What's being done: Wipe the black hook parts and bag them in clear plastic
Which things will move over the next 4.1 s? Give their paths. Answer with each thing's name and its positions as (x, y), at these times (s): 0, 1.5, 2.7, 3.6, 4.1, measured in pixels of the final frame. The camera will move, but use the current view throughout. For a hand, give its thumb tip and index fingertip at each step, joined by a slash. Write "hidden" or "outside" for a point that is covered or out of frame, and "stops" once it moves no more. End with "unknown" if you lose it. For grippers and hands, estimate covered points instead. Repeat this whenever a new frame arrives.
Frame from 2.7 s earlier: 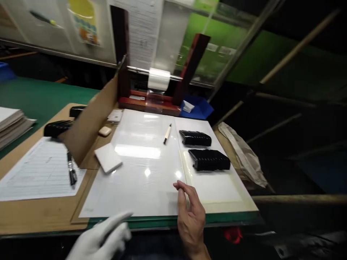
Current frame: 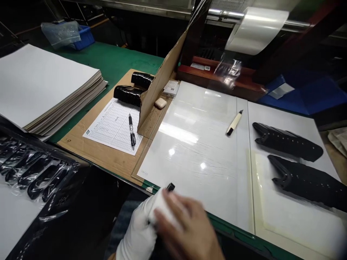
black hook part: (170, 188) (159, 194) (160, 199) (161, 208) (163, 203)
white sponge pad: (164, 207) (181, 179) (188, 213) (177, 191) (187, 183)
left hand: (165, 208)/(165, 193) (148, 180)/(163, 175) (156, 183)/(167, 180) (167, 186)/(172, 218) (173, 198)/(172, 213)
right hand: (173, 212)/(164, 200) (183, 199)/(169, 186) (189, 212)/(175, 194) (187, 201)/(173, 186) (186, 198)/(176, 182)

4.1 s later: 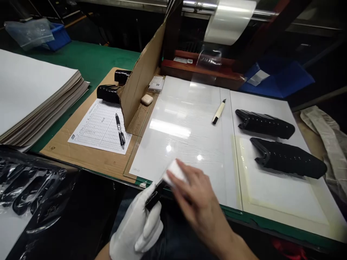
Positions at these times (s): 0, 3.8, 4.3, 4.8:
black hook part: (155, 196) hidden outside (182, 171)
white sponge pad: (175, 173) (146, 132) stops

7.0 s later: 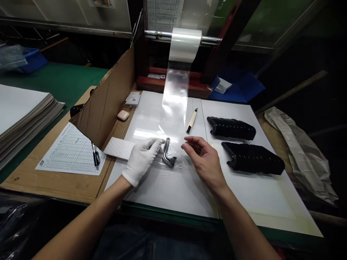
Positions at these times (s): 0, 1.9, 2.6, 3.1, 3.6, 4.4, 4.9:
black hook part: hidden (135, 214) (119, 209) (145, 204) (140, 211) (133, 220) (133, 218)
white sponge pad: (119, 148) (119, 148) (159, 182) (136, 243) (136, 236) (155, 193) (162, 185)
left hand: (164, 141)/(166, 149) (113, 205)/(133, 237) (126, 203)/(128, 190) (142, 215)/(148, 208) unknown
right hand: (185, 143)/(185, 140) (156, 203)/(159, 207) (147, 201)/(145, 177) (145, 234)/(132, 219) (141, 231)/(131, 220) (149, 216)/(139, 205) (156, 203)/(147, 190)

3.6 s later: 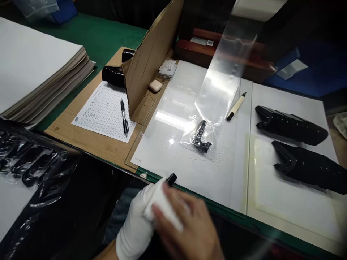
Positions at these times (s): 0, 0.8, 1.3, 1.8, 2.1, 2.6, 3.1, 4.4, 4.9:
black hook part: (171, 186) (160, 191) (160, 190) (163, 184) (164, 180) (171, 180) (166, 190) (165, 196) (179, 195)
white sponge pad: (163, 206) (185, 173) (192, 167) (165, 181) (187, 170) (199, 173) (188, 191) (179, 180) (210, 204)
right hand: (173, 204)/(165, 192) (181, 193)/(173, 180) (188, 182)/(181, 169) (179, 194)/(162, 183) (183, 191)/(172, 173) (190, 191)/(186, 172) (194, 198)/(181, 181) (194, 191)/(182, 172) (229, 189)/(202, 174)

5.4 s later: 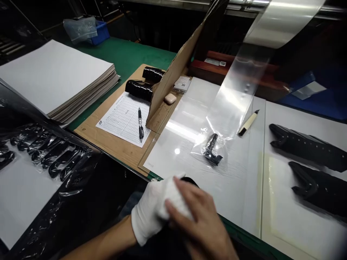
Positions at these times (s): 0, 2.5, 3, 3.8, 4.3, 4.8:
black hook part: hidden hidden outside (237, 136) (222, 137) (222, 137)
white sponge pad: (175, 198) hidden (176, 120) stops
clear plastic tubing from a roll: (239, 90) (239, 90) (239, 90) (239, 90) (239, 90) (244, 95)

